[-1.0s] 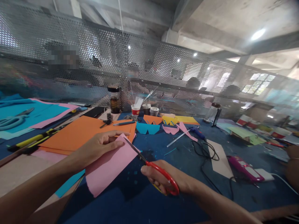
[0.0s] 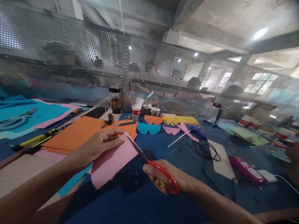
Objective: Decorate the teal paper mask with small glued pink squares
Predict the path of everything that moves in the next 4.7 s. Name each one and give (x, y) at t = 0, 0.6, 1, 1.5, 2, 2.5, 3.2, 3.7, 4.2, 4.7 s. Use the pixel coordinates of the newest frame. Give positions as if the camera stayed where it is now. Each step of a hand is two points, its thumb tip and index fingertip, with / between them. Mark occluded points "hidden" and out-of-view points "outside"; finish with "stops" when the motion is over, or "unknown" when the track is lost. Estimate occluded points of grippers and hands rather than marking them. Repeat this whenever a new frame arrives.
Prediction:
right hand: (143, 166)/(156, 182) (142, 167)/(153, 182) (142, 168)/(151, 183) (143, 167)/(153, 184) (143, 167)/(155, 185) (143, 167)/(157, 185) (143, 167)/(157, 185) (143, 167)/(158, 186) (144, 167)/(161, 188) (144, 168)/(161, 188)

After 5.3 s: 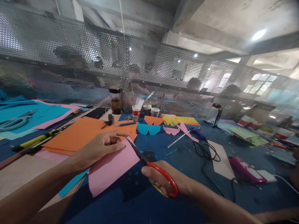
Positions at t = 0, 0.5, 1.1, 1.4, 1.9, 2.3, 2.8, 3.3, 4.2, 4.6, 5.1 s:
red and yellow scissors: (150, 165) (151, 164) (150, 164) (150, 165) (156, 155) (160, 155) (161, 157) (162, 153) (162, 143) (165, 141) (159, 138)
pink paper sheet: (112, 166) (112, 167) (113, 168) (113, 168) (107, 155) (105, 147) (111, 149) stops
narrow pink paper strip: hidden hidden hidden hidden (126, 156) (126, 156) (129, 159) (132, 162) (150, 176) (151, 160) (141, 160)
left hand: (127, 143)/(129, 135) (128, 144)/(130, 136) (128, 145)/(131, 137) (128, 145)/(131, 136) (115, 137)/(118, 132) (107, 134)/(110, 129) (131, 157)/(132, 159) (136, 144)/(135, 146) (153, 159)/(147, 151) (148, 161)/(146, 151) (144, 151)/(143, 147)
right hand: (144, 169)/(162, 187) (142, 167)/(154, 184) (142, 167)/(155, 185) (144, 168)/(158, 187) (147, 159)/(158, 168) (155, 163)/(167, 161) (163, 162)/(168, 158) (158, 158)/(166, 159) (150, 156)/(156, 153) (152, 152)/(158, 151) (148, 149)/(155, 146)

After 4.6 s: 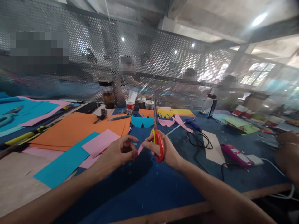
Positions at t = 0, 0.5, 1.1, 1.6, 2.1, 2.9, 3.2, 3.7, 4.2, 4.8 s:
red and yellow scissors: (156, 132) (150, 129) (155, 130) (154, 132) (154, 132) (155, 129) (151, 130) (141, 146) (141, 149) (141, 149)
narrow pink paper strip: (140, 150) (131, 151) (135, 138) (132, 139) (131, 143) (138, 151) (134, 144) (121, 130) (119, 130) (122, 132)
left hand: (140, 152)/(138, 142) (135, 143)/(134, 139) (136, 140)/(137, 143) (135, 140)/(136, 144) (133, 146)/(135, 144) (141, 147)/(140, 150) (136, 143)/(133, 147) (123, 129)/(120, 133) (122, 128)/(120, 133) (123, 130)/(122, 135)
right hand: (143, 143)/(149, 142) (138, 140)/(147, 137) (141, 137)/(149, 136) (139, 139)/(146, 140) (140, 136)/(145, 142) (139, 140)/(147, 137) (141, 136)/(145, 140) (134, 148)/(140, 158) (134, 150)/(143, 163) (134, 151)/(143, 163)

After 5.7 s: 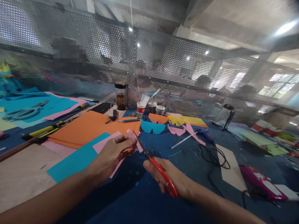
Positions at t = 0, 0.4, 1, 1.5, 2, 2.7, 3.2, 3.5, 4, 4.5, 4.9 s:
red and yellow scissors: (152, 161) (152, 161) (152, 160) (152, 160) (162, 145) (162, 145) (152, 160) stops
narrow pink paper strip: (135, 140) (135, 140) (133, 137) (131, 134) (142, 149) (144, 148) (130, 132) (128, 131) (130, 133) (127, 130) (128, 131)
left hand: (138, 140)/(133, 145) (138, 139)/(133, 144) (135, 136)/(133, 140) (134, 133)/(131, 136) (144, 148)/(140, 150) (149, 156)/(145, 159) (136, 137)/(133, 141) (135, 137)/(133, 141) (136, 139)/(134, 143) (134, 136)/(133, 140) (135, 137)/(134, 141)
right hand: (145, 161)/(154, 176) (145, 162)/(153, 175) (145, 161)/(154, 176) (146, 161)/(154, 177) (146, 158)/(154, 156) (147, 160)/(153, 158) (146, 159)/(149, 174) (145, 162)/(152, 177) stops

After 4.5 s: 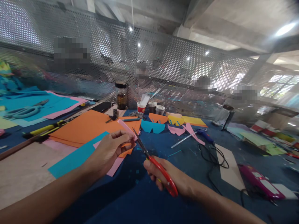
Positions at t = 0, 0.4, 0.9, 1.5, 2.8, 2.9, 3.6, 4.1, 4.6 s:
right hand: (145, 161)/(151, 175) (145, 162)/(152, 175) (145, 160)/(153, 175) (145, 161)/(154, 176) (145, 161)/(158, 176) stops

